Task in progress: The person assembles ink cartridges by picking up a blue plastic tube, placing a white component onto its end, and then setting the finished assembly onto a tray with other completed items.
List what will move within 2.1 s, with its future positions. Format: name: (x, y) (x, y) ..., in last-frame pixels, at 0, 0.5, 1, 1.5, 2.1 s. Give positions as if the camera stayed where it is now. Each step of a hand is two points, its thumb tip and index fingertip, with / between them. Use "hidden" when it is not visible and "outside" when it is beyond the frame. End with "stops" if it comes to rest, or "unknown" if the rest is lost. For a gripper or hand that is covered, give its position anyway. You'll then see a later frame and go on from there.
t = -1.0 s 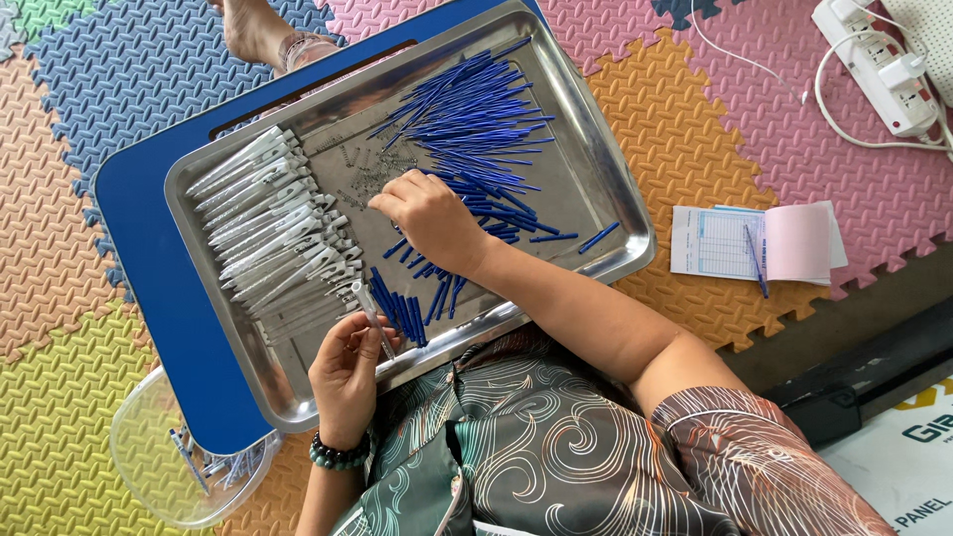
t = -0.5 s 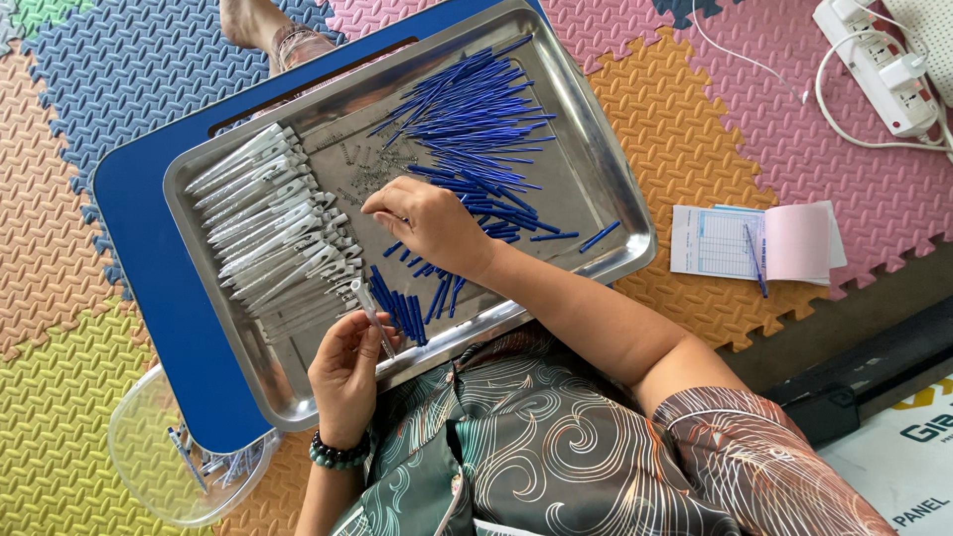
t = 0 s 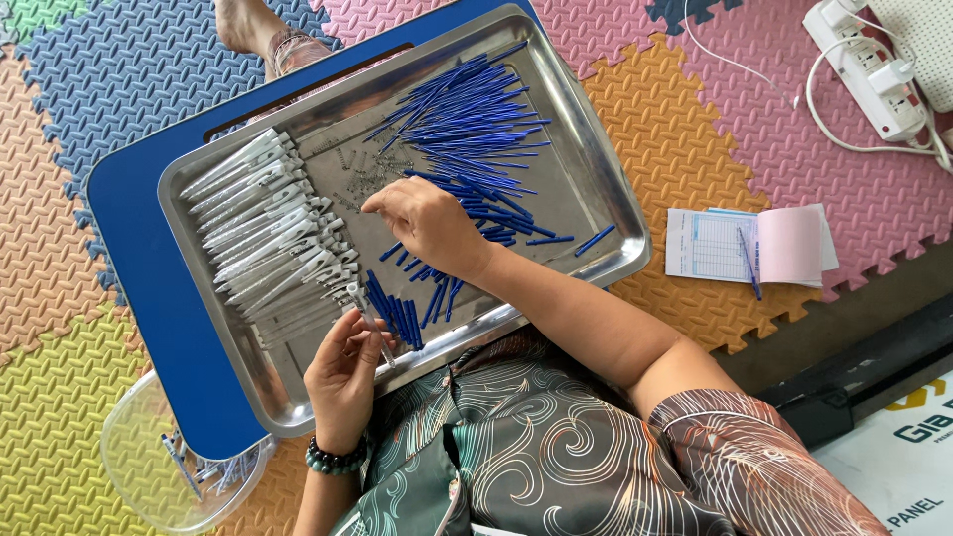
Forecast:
left hand: (377, 343)/(359, 311) (382, 342)/(371, 320) (390, 342)/(383, 322) stops
right hand: (381, 215)/(366, 208) (385, 220)/(363, 210) (342, 290)/(334, 274) (348, 307)/(339, 292) (357, 297)/(352, 284)

